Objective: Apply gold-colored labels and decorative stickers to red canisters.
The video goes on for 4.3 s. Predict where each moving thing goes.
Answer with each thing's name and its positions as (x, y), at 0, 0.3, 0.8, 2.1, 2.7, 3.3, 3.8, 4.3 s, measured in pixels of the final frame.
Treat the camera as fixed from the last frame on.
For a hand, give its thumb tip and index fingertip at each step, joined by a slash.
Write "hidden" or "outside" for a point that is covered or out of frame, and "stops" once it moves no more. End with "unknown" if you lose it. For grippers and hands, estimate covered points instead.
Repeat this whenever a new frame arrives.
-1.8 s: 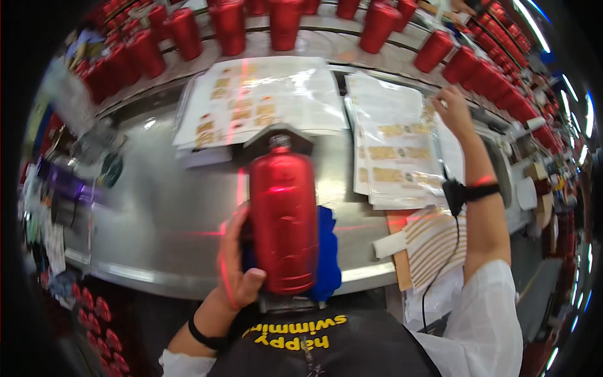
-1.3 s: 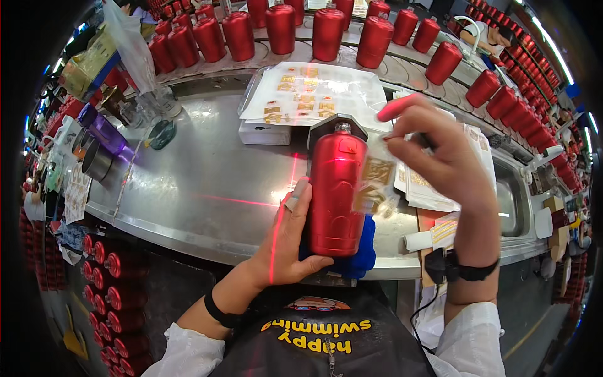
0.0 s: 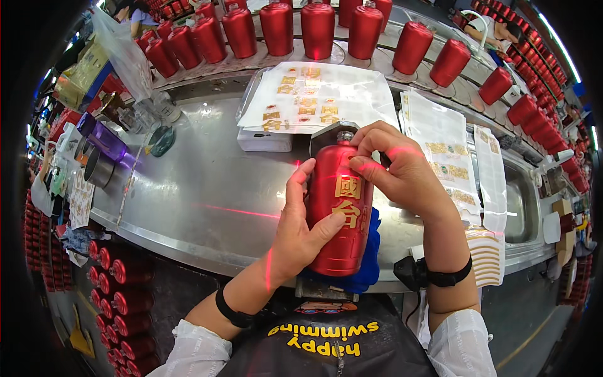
dark green squeegee: (384, 160) (383, 160) hidden hidden hidden hidden hidden (373, 154)
left hand: (344, 215)/(314, 164) (344, 216)/(315, 164) (344, 215)/(314, 164) (329, 173)/(317, 147) (340, 155)/(333, 145) (346, 167)/(354, 140) (336, 165)/(349, 136) (339, 210)/(350, 173)
right hand: (354, 165)/(364, 159) (353, 166)/(366, 162) (367, 155)/(369, 147) (350, 220)/(371, 172) (349, 222)/(370, 174) (349, 223)/(371, 174) (358, 218)/(377, 175) (372, 148)/(375, 141)

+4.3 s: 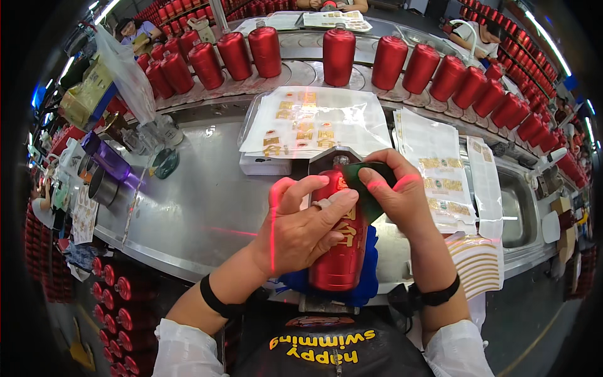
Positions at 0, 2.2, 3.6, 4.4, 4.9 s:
gold Chinese character decal: (345, 219) (340, 211) (330, 225) (344, 213) (346, 210)
gold band decal with green emblem: (443, 163) (443, 163) (440, 140) (389, 238) (340, 256)
dark green squeegee: (367, 175) (373, 226) hidden (464, 228) (395, 281)
left hand: (337, 230)/(346, 195) (335, 296)/(333, 237) (342, 229)/(344, 193) (337, 265)/(343, 224) (312, 258)/(311, 259)
right hand: (366, 171)/(369, 163) (375, 213)/(371, 213) (453, 135)/(460, 135) (432, 236)/(446, 231) (384, 256)/(385, 261)

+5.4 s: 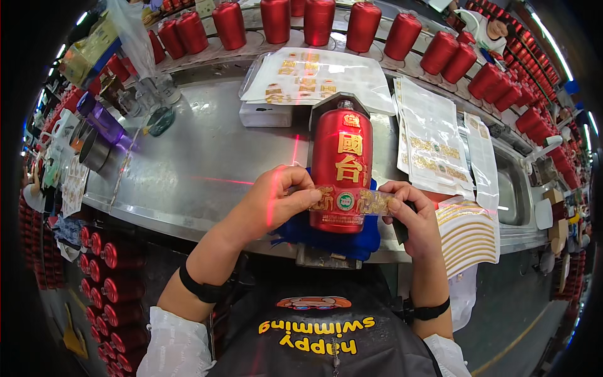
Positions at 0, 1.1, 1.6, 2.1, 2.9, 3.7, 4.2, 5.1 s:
gold Chinese character decal: (350, 152) (350, 152) (350, 152) (351, 150) (365, 154) (329, 150) (323, 150) (318, 146)
gold band decal with green emblem: (346, 201) (345, 200) (346, 199) (345, 200) (348, 192) (328, 197) (328, 197) (336, 198)
dark green squeegee: (400, 226) (416, 201) (407, 208) (396, 216) (380, 220) (388, 199) (393, 186) (380, 209)
left hand: (318, 195)/(310, 201) (320, 193)/(309, 200) (312, 187)/(304, 179) (330, 210)/(307, 166) (333, 229)/(348, 207) (341, 232)/(313, 167) (339, 234)/(308, 168) (334, 231)/(312, 175)
right hand: (389, 203)/(393, 208) (406, 201)/(405, 178) (359, 230)/(363, 195) (378, 219)/(386, 189) (381, 204)/(381, 199) (388, 212)/(377, 185) (385, 207)/(373, 190) (382, 202)/(384, 193)

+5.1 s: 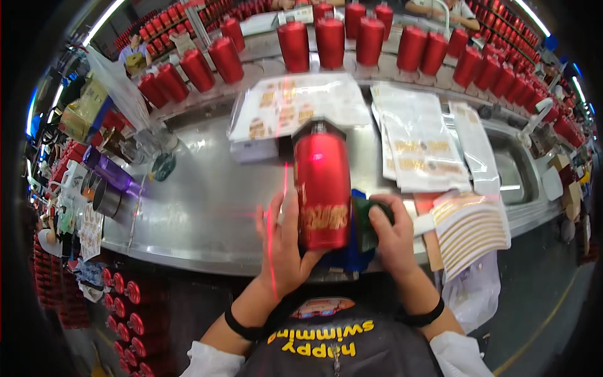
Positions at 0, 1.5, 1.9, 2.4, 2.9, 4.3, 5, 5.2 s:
gold Chinese character decal: (297, 172) (311, 172) (327, 168) (333, 171) (334, 168) (342, 164) hidden hidden
gold band decal with green emblem: (323, 217) (322, 217) (331, 212) (336, 216) (335, 214) (314, 214) (339, 209) (334, 212)
dark green squeegee: (371, 219) (355, 226) (367, 199) (363, 264) (349, 257) (341, 213) (331, 259) (377, 203)
left hand: (328, 247)/(297, 200) (328, 241)/(295, 191) (338, 239)/(301, 188) (331, 243)/(290, 192) (329, 246)/(285, 191) (326, 242)/(279, 193) (335, 242)/(299, 192) (331, 233)/(294, 182)
right hand: (371, 212)/(373, 203) (355, 231)/(350, 220) (363, 202)/(363, 189) (353, 252)/(344, 236) (354, 259)/(352, 245) (345, 197)/(345, 182) (335, 247)/(325, 234) (374, 194)/(375, 187)

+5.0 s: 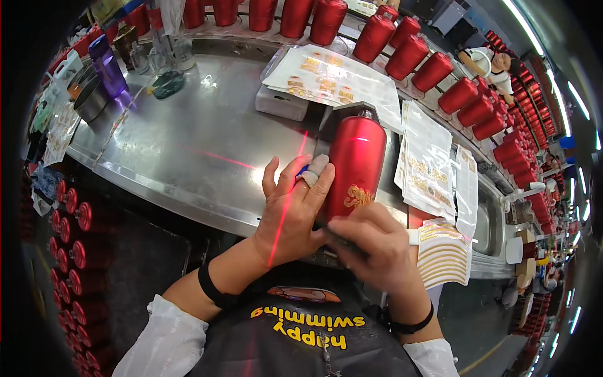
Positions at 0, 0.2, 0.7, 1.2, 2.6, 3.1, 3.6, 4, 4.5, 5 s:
red canister: (354, 172) (351, 172) (352, 172) (353, 171) (344, 171) (337, 166) (333, 162) (336, 163) (346, 170) (343, 169)
gold Chinese character decal: hidden hidden hidden hidden (356, 149) (351, 142) (347, 138) (349, 139) (362, 155) (355, 150)
gold band decal with green emblem: (358, 197) (356, 198) (353, 198) hidden (335, 187) (328, 178) (323, 174) (325, 174) (344, 194) (334, 183)
dark green squeegee: (345, 243) (400, 205) (383, 209) (388, 199) hidden hidden (443, 293) (437, 291) (435, 297) (433, 305)
left hand: (339, 227)/(329, 166) (347, 217)/(325, 154) (349, 188)/(326, 148) (360, 238)/(379, 202) (327, 222)/(309, 163) (318, 211)/(303, 160) (312, 206)/(300, 159) (315, 207)/(301, 159) (328, 222)/(313, 166) (321, 216)/(306, 163)
right hand: (349, 232)/(351, 217) (401, 196)/(402, 191) (386, 197)/(388, 195) (386, 197)/(387, 194) (448, 288)/(446, 274) (426, 295)/(434, 282) (424, 291)/(430, 289) (423, 292)/(428, 290) (422, 295)/(427, 290) (414, 287)/(409, 289)

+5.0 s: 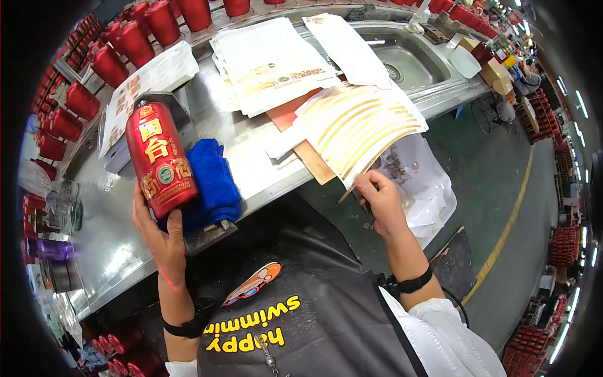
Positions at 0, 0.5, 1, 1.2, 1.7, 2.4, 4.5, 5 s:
red canister: (161, 158) (159, 156) (143, 162) (142, 160) (142, 162) (147, 159) (156, 158) (153, 158)
dark green squeegee: (374, 188) (365, 206) (231, 209) (269, 199) (219, 165) (212, 184) (222, 178) (221, 177)
thin gold strip decal: (361, 179) (323, 181) (158, 199) (157, 196) (154, 204) (149, 215) (162, 206) (159, 206)
left hand: (175, 208)/(138, 184) (188, 205)/(145, 173) (176, 197)/(177, 185) (173, 197)/(173, 195) (171, 199)/(168, 195) (175, 205)/(164, 194) (178, 196)/(151, 188) (187, 225)/(181, 224)
right hand: (358, 179)/(357, 184) (378, 179)/(370, 185) (220, 176)/(199, 173) (250, 180)/(234, 183) (200, 191)/(204, 181) (193, 202)/(197, 193) (202, 194)/(210, 187) (203, 193)/(211, 185)

